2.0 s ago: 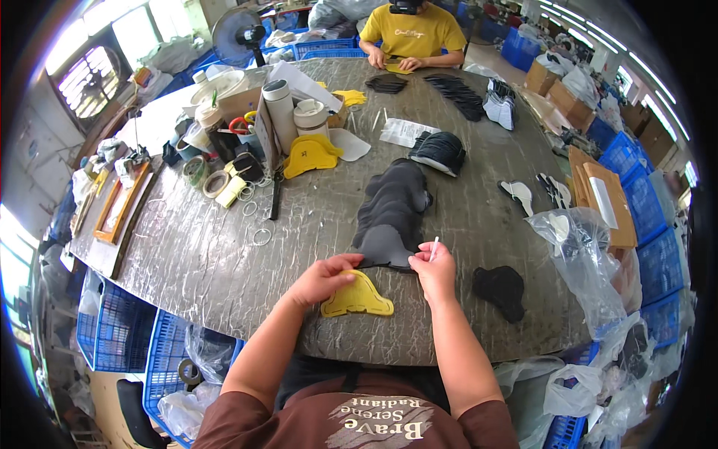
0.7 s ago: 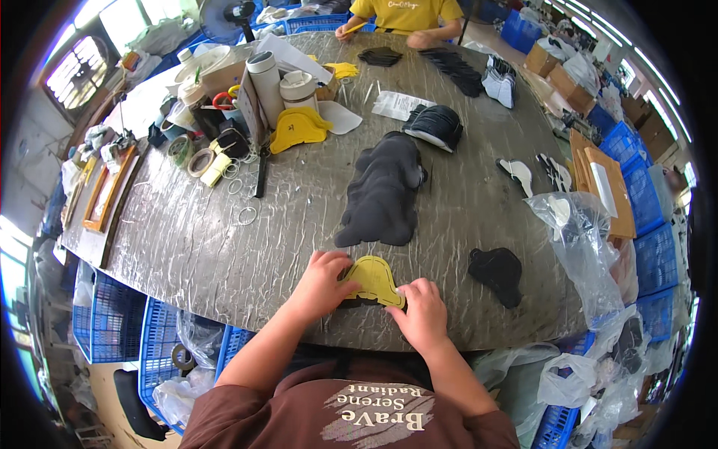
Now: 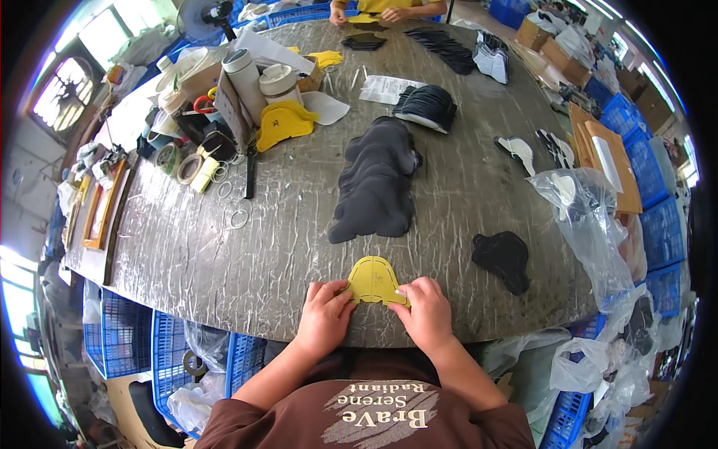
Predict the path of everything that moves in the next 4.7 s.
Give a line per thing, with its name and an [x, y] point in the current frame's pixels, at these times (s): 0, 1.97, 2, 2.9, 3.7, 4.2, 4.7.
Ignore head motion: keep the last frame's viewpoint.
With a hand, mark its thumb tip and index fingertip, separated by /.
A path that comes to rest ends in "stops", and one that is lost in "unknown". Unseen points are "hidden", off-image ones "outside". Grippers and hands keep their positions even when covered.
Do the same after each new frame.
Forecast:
yellow shoe-part template: [372, 281] [359, 281] [358, 281] [358, 284] [373, 282] stops
white marking pen: [402, 294] [371, 273] [370, 274] [365, 271] [389, 243] [392, 248] [410, 266]
left hand: [350, 306]/[350, 294] [391, 343]/[378, 305] [391, 344]/[378, 305] [392, 345]/[381, 303] stops
right hand: [392, 309]/[401, 292] [366, 271]/[370, 272] [362, 274]/[366, 275] [357, 275]/[361, 274] [380, 245]/[385, 246] [387, 246]/[390, 247] [403, 267]/[406, 267]

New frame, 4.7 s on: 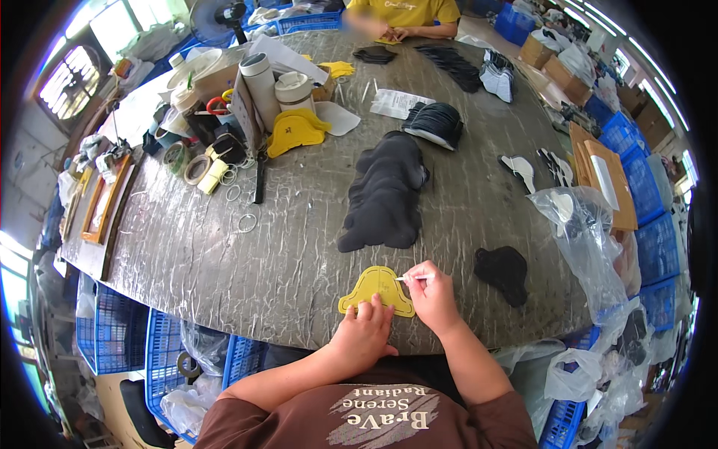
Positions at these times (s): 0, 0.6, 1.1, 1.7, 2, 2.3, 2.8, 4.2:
white marking pen: [415, 277] [434, 312] [429, 322] [369, 306] [364, 307] [378, 305] [399, 298] [446, 293]
left hand: [392, 352]/[387, 308] [390, 352]/[386, 308] [387, 341]/[381, 308] [371, 295]/[378, 279] [372, 295]/[379, 280] [373, 298]/[377, 283] [371, 299]/[374, 283] [368, 295]/[380, 266]
right hand: [407, 278]/[411, 278] [423, 311]/[428, 312] [419, 320]/[424, 320] [361, 309]/[366, 306] [355, 309]/[359, 308] [369, 309]/[374, 306] [390, 298]/[395, 299] [438, 287]/[439, 286]

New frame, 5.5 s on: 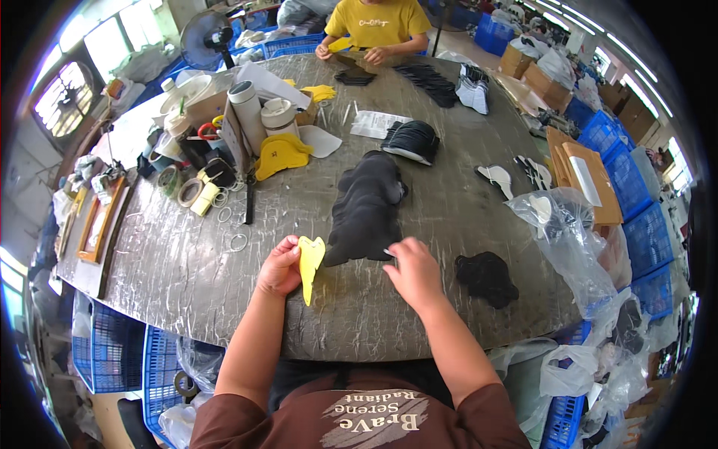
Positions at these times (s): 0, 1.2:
yellow shoe-part template: [310, 264] [358, 305]
white marking pen: [388, 251] [385, 315]
left hand: [295, 250]/[296, 242] [337, 332]/[335, 317]
right hand: [389, 270]/[396, 255] [378, 331]/[384, 314]

